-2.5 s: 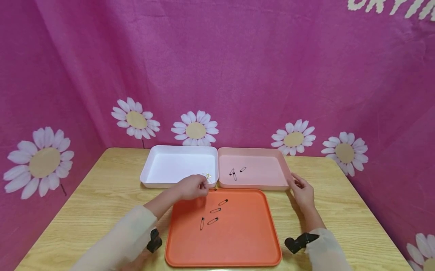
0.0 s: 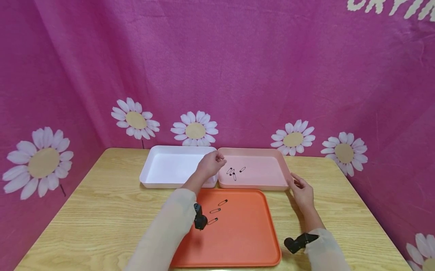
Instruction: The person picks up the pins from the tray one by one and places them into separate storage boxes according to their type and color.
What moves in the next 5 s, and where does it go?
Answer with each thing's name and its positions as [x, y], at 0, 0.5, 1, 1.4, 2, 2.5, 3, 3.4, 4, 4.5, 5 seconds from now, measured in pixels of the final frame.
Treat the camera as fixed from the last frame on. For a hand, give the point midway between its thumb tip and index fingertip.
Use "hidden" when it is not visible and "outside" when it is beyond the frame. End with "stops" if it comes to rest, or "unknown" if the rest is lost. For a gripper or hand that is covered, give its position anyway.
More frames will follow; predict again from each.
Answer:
black safety pin: [201, 224] [201, 224] [201, 224] [201, 224] [201, 224] [201, 219] [201, 220] [202, 216] [214, 184] [223, 176] [230, 169]
left hand: [227, 160] [221, 165] [219, 177] [213, 189] [204, 217] [200, 217] [198, 217] [201, 213] [210, 183] [219, 174] [227, 168]

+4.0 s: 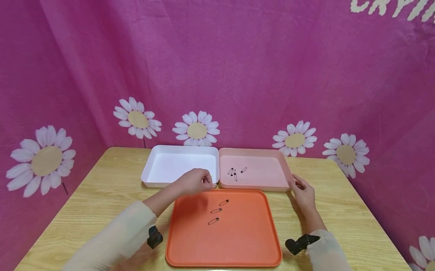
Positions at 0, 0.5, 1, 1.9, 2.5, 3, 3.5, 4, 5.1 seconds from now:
black safety pin: [215, 184] [224, 176] [232, 169] [239, 166] [239, 162] [234, 178] stops
left hand: [212, 183] [221, 175] [228, 168] [235, 166] [234, 163] [233, 161] [228, 166] [225, 175] [215, 218]

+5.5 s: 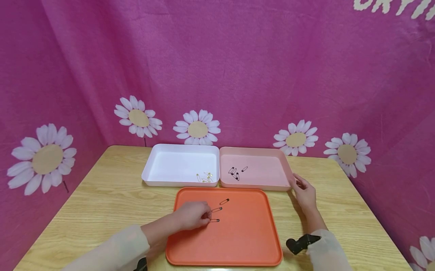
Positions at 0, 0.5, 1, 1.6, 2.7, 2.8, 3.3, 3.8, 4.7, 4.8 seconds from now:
black safety pin: [214, 220] [214, 220] [215, 223] [215, 221] [208, 204] [208, 203] [211, 196] [215, 187] [227, 174] [229, 172]
left hand: [211, 217] [210, 217] [209, 219] [210, 219] [205, 204] [205, 203] [207, 196] [211, 187] [223, 175] [225, 172]

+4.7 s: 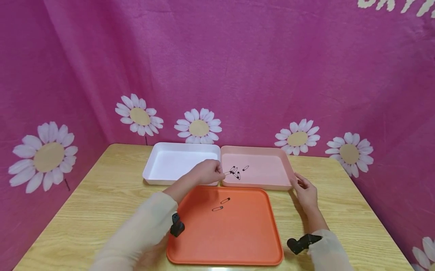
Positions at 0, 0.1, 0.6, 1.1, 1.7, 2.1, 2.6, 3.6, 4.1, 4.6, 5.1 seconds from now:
black safety pin: [228, 173] [230, 171] [234, 168] [233, 167] [240, 162] [241, 180] stops
black safety pin: [217, 209] [217, 209] [217, 209] [217, 209] [217, 209] [217, 209] [217, 209] [217, 209] [219, 209] [219, 210] [221, 217]
left hand: [224, 174] [226, 172] [229, 169] [230, 169] [235, 167] [239, 167] [236, 182] [215, 206] [218, 209] stops

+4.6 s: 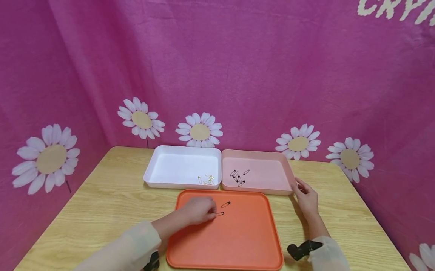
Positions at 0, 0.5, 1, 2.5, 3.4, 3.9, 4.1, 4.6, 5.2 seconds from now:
black safety pin: [220, 214] [221, 221] [223, 220] [225, 187] [228, 168] [231, 161] [233, 159] [236, 159] [243, 178]
left hand: [217, 213] [215, 213] [219, 214] [220, 188] [225, 170] [227, 164] [227, 163] [231, 163] [236, 164]

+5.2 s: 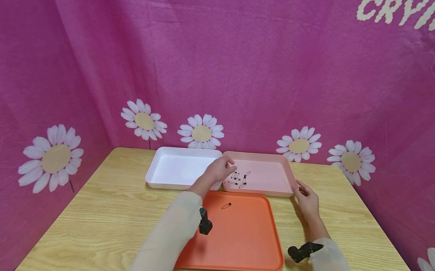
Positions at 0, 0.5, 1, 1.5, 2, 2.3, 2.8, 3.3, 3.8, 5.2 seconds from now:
black safety pin: [226, 205] [226, 205] [226, 205] [226, 205] [226, 205] [226, 205] [227, 205] [226, 204] [227, 205] [227, 181]
left hand: [237, 165] [233, 167] [228, 174] [227, 184] [228, 201] [226, 206] [226, 207] [226, 203] [223, 204] [224, 181]

